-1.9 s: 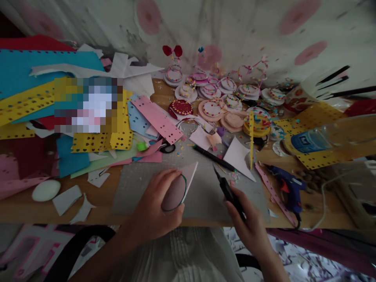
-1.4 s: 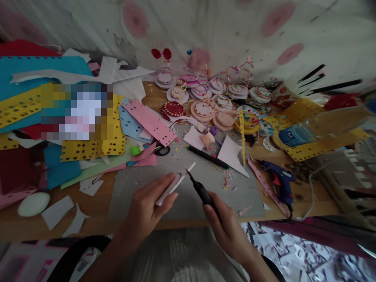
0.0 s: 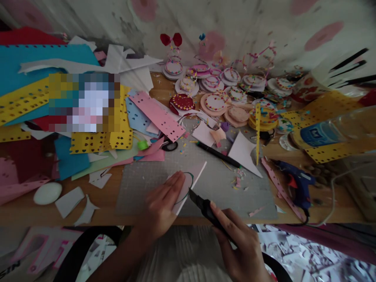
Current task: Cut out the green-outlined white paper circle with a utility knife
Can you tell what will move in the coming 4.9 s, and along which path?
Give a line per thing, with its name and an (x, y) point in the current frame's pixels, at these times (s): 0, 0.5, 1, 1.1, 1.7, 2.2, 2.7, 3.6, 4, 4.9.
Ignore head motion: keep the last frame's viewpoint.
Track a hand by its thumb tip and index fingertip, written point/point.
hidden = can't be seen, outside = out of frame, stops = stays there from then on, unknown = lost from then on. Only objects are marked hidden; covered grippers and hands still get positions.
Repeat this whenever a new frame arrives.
white paper with green-outlined circle: (183, 187) (188, 184) (195, 177) (195, 176) (195, 175) (195, 175) (195, 176) (186, 191) (180, 201) (203, 234)
black utility knife: (211, 214) (216, 211) (218, 202) (217, 201) (215, 202) (212, 197) (211, 193) (217, 184) (220, 180) (216, 174)
left hand: (172, 193)/(187, 177) (175, 191)/(191, 174) (187, 181)/(193, 172) (188, 181)/(193, 171) (185, 180)/(192, 172) (185, 179)/(192, 171) (186, 181)/(191, 170) (183, 181)/(191, 173) (166, 202)/(185, 184) (186, 229)/(214, 211)
right hand: (217, 229)/(210, 204) (218, 225)/(216, 199) (218, 217)/(219, 192) (217, 216)/(218, 191) (214, 216)/(216, 192) (211, 211)/(214, 187) (208, 203)/(211, 182) unknown

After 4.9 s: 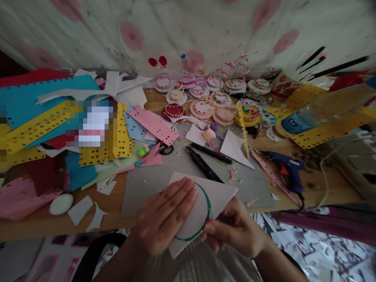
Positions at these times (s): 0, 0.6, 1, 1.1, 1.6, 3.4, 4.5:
white paper with green-outlined circle: (193, 213) (172, 193) (185, 181) (178, 186) (176, 198) (190, 220) (184, 223)
left hand: (180, 213)/(200, 193) (163, 194)/(182, 180) (156, 184)/(155, 160) (150, 180)/(164, 167) (176, 191)/(184, 192) (188, 211)/(196, 212) (189, 222)/(184, 223)
right hand: (203, 225)/(204, 247) (207, 201)/(198, 186) (212, 183)/(209, 196) (207, 188)/(206, 201) (203, 209)/(196, 219) (211, 218)/(218, 228) (196, 199)/(210, 210)

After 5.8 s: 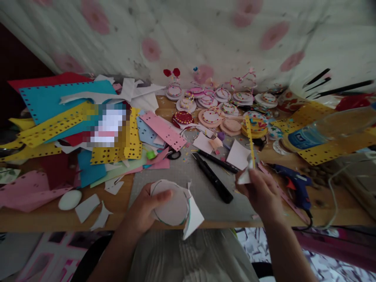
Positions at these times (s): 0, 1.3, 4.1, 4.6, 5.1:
white paper with green-outlined circle: hidden (186, 205) (176, 182) stops
smartphone: (109, 125) (109, 125) (109, 125) (105, 127) (81, 113)
right hand: (248, 168)/(246, 185) (220, 191)/(222, 214) unknown

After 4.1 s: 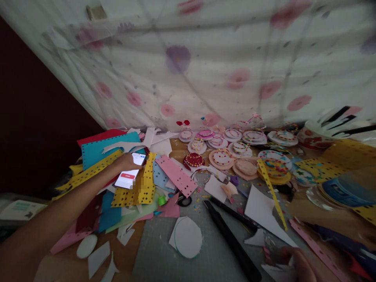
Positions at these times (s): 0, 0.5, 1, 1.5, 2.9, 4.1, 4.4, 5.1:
white paper with green-outlined circle: (188, 237) (188, 237) (188, 237) (188, 237) (205, 250) (208, 252) (208, 251) (207, 254)
black utility knife: (231, 239) (231, 239) (231, 239) (231, 239) outside outside outside outside
smartphone: (131, 170) (131, 170) (116, 160) (121, 159) stops

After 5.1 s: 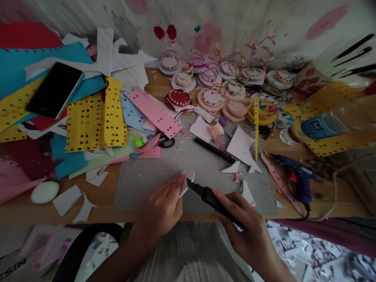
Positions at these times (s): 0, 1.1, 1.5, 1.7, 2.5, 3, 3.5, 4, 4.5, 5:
white paper with green-outlined circle: (186, 185) (178, 181) (178, 181) (178, 183) (177, 183) (178, 184) (177, 185) (178, 188) (178, 185) (183, 193)
black utility knife: (214, 202) (201, 201) (201, 200) (227, 184) (220, 184) (202, 197) (214, 194) (210, 203) (210, 197) (218, 172)
right hand: (219, 211)/(211, 189) (212, 214)/(202, 192) (214, 206)/(207, 186) (224, 195)/(224, 174) (221, 195)/(219, 173) (211, 210)/(202, 187) (219, 202)/(213, 179) (218, 211)/(208, 187) (215, 206)/(207, 182) (206, 178)/(197, 169)

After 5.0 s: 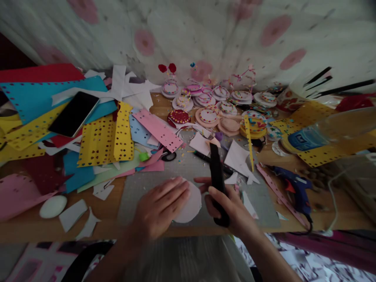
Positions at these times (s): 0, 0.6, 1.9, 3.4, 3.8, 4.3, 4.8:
white paper with green-outlined circle: (186, 202) (184, 179) (175, 182) (176, 170) (175, 173) (178, 173) (178, 175)
black utility knife: (217, 182) (211, 164) (194, 160) (199, 158) (198, 159) (201, 160) (202, 162)
left hand: (173, 202)/(192, 191) (177, 170)/(178, 174) (183, 171)/(181, 175) (181, 165)/(186, 168) (184, 167)/(188, 170) (185, 166)/(194, 169) (185, 166)/(192, 172)
right hand: (207, 187)/(198, 180) (199, 167)/(199, 169) (186, 169)/(190, 179) (189, 164)/(194, 179) (189, 168)/(194, 183) (194, 167)/(196, 183) (195, 168)/(196, 184)

